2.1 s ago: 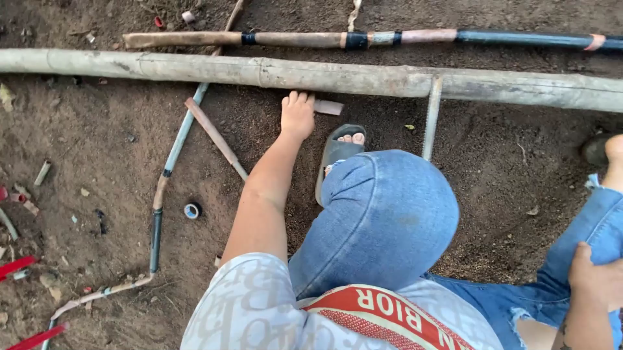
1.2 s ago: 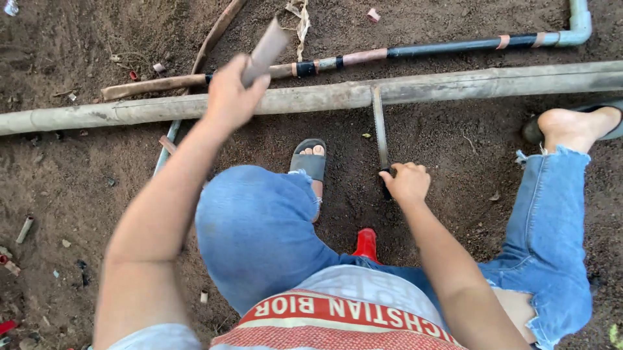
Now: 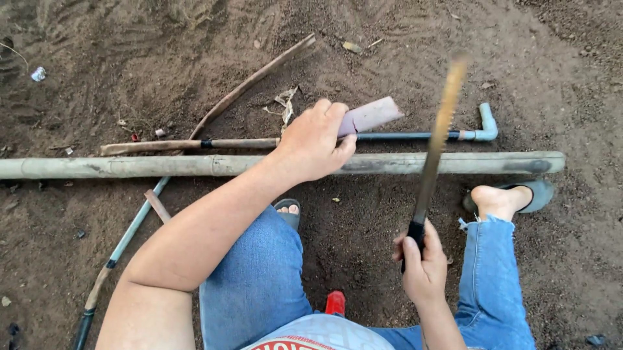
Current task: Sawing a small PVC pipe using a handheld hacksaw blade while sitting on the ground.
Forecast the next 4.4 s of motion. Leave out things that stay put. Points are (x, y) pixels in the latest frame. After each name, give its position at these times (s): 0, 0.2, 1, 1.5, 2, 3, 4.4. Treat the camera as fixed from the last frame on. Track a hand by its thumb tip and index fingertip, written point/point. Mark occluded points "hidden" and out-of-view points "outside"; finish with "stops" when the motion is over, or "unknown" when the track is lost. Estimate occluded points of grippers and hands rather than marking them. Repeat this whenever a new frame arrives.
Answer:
short pale pink PVC pipe: (356, 120) (352, 128) (359, 131) (358, 130) (363, 139) (347, 132) (369, 135)
hacksaw blade with black taped handle: (431, 165) (397, 161) (368, 160) (366, 160) (367, 151) (349, 145) (371, 143)
left hand: (348, 134)/(341, 116) (343, 140)/(338, 121) (348, 148)/(334, 139) (343, 144)/(333, 134) (336, 142)/(330, 137) (340, 141)/(332, 140) (359, 151)/(346, 135)
right hand: (410, 242)/(414, 219) (392, 247)/(397, 214) (377, 243)/(383, 206) (379, 247)/(385, 208) (378, 236)/(390, 199) (371, 221)/(374, 179) (378, 221)/(392, 183)

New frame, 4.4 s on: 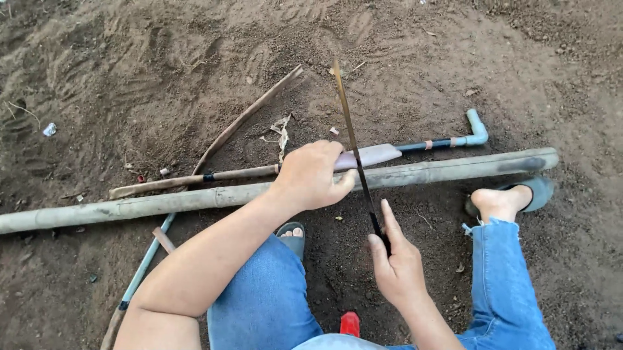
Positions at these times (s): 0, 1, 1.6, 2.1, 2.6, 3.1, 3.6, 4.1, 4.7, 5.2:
short pale pink PVC pipe: (356, 158) (366, 166) (367, 165) (362, 165) (360, 165) (359, 166) (358, 164) (359, 158) (363, 178) (338, 154)
hacksaw blade with black taped handle: (359, 165) (369, 158) (367, 157) (362, 160) (359, 158) (357, 159) (357, 163) (359, 167) (355, 155) (343, 178)
left hand: (348, 174)/(335, 160) (357, 178)/(348, 159) (356, 180)/(349, 160) (345, 180)/(346, 153) (346, 177)/(336, 164) (346, 176)/(335, 168) (349, 175)/(334, 171) (343, 167)/(335, 159) (337, 174)/(333, 170) (320, 164)/(314, 159)
right hand: (374, 242)/(384, 203) (383, 244)/(376, 218) (381, 244)/(373, 219) (376, 240)/(368, 218) (376, 239)/(366, 215) (376, 237)/(366, 215) (376, 238)/(372, 212) (372, 242)/(377, 210) (374, 238)/(371, 212) (365, 247)/(359, 222)

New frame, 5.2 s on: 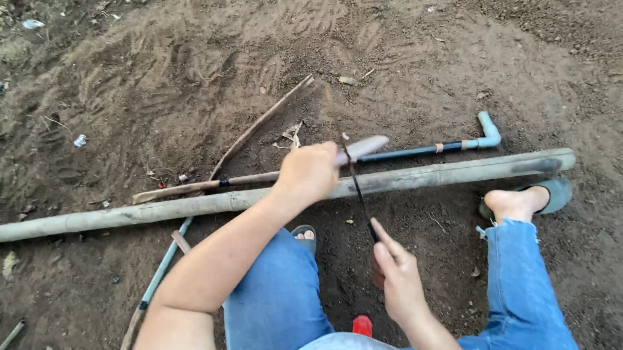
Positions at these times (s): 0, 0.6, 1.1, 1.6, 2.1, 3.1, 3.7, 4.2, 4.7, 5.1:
short pale pink PVC pipe: (349, 154) (342, 151) (371, 163) (374, 165) (374, 165) (363, 155) (367, 155) (370, 154) (379, 162) (380, 163)
hacksaw blade with black taped handle: (354, 177) (350, 177) (367, 167) (369, 158) (369, 161) (407, 155) (393, 159) (377, 163) stops
left hand: (332, 163)/(326, 158) (325, 175)/(325, 167) (347, 176)/(342, 171) (357, 174)/(351, 164) (361, 181)/(353, 176) (350, 163)/(349, 152) (361, 168)/(354, 154) (364, 180)/(351, 153) (363, 181)/(361, 164) (360, 187)/(358, 165)
right hand: (378, 243)/(371, 219) (380, 251)/(373, 225) (385, 246)/(380, 219) (397, 243)/(391, 216) (400, 243)/(391, 217) (412, 248)/(407, 221) (407, 252)/(399, 227) (401, 255)/(395, 229) (404, 254)/(400, 227) (403, 250)/(399, 224)

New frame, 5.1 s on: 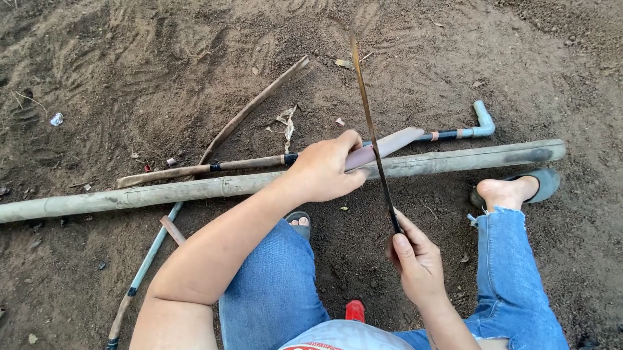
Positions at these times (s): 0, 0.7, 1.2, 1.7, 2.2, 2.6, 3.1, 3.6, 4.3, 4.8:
short pale pink PVC pipe: (377, 150) (373, 156) (356, 139) (377, 153) (348, 126) (354, 139) (358, 131) (368, 152) (378, 156) (372, 153)
hacksaw blade with black taped handle: (376, 148) (369, 158) (359, 157) (371, 153) (356, 160) (358, 165) (360, 160) (361, 144) (367, 149) (370, 159)
left hand: (356, 174)/(354, 151) (355, 171)/(350, 161) (341, 146)/(334, 142) (349, 158)/(348, 152) (331, 143)/(328, 138) (335, 138)/(331, 134) (336, 145)/(334, 140) (344, 168)/(343, 157) (365, 175)/(358, 160) (363, 168)/(352, 147)
right hand: (397, 238)/(393, 212) (390, 244)/(389, 211) (388, 243)/(383, 216) (389, 232)/(383, 206) (387, 243)/(381, 216) (388, 241)/(381, 216) (387, 236)/(380, 210) (397, 228)/(389, 203) (395, 235)/(389, 207) (393, 243)/(390, 215)

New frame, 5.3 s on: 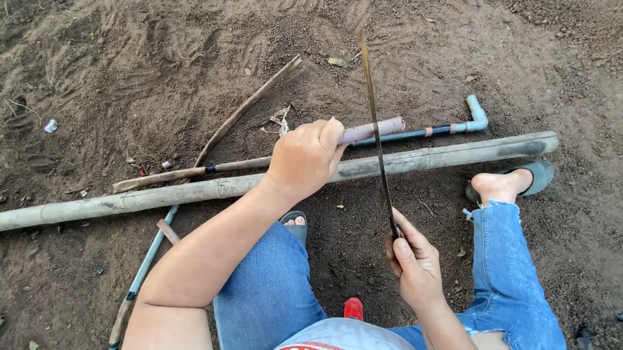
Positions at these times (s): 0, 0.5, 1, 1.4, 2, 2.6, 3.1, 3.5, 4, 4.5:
short pale pink PVC pipe: (356, 133) (359, 134) (367, 139) (368, 143) (368, 143) (364, 141) (368, 138) (371, 134) (381, 132) (384, 130)
hacksaw blade with black taped handle: (379, 146) (368, 147) (372, 149) (378, 150) (372, 151) (369, 154) (372, 155) (376, 150) (386, 162) (392, 165)
left hand: (344, 138)/(335, 131) (342, 134)/(339, 127) (352, 147)/(345, 130) (357, 156)/(351, 137) (357, 155)/(347, 138) (354, 154)/(345, 132) (358, 153)/(349, 132) (360, 149)/(355, 124) (367, 147)/(361, 125) (369, 146)/(363, 130)
right hand: (395, 242)/(392, 212) (390, 246)/(384, 216) (393, 241)/(386, 211) (397, 241)/(391, 211) (396, 244)/(388, 215) (392, 247)/(385, 218) (395, 242)/(388, 214) (397, 240)/(391, 210) (397, 250)/(400, 214) (402, 249)/(406, 210)

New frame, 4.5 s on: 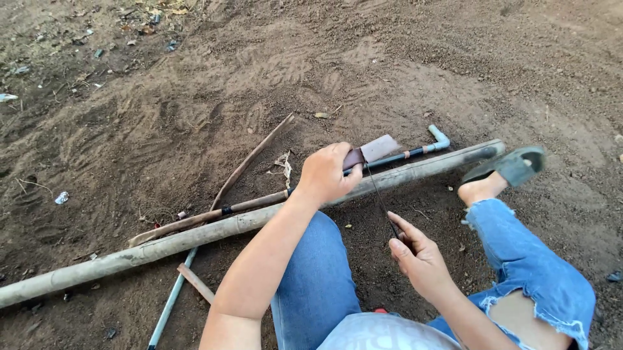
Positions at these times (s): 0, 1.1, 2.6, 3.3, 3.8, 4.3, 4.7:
short pale pink PVC pipe: (363, 154) (357, 163) (359, 185) (348, 176) (349, 173) (344, 172) (345, 170)
hacksaw blade with black taped handle: (373, 182) (366, 186) (353, 183) (347, 186) (350, 183) (360, 175) (355, 178)
left hand: (354, 166)/(348, 156) (350, 174)/(344, 162) (347, 189)/(345, 183) (338, 190)/(336, 179) (340, 186)/(338, 175) (336, 185)/(337, 168) (336, 182)/(335, 171)
right hand: (393, 246)/(390, 215) (396, 250)/(386, 229) (390, 238)/(377, 226) (387, 246)/(374, 230) (389, 246)/(378, 227) stops

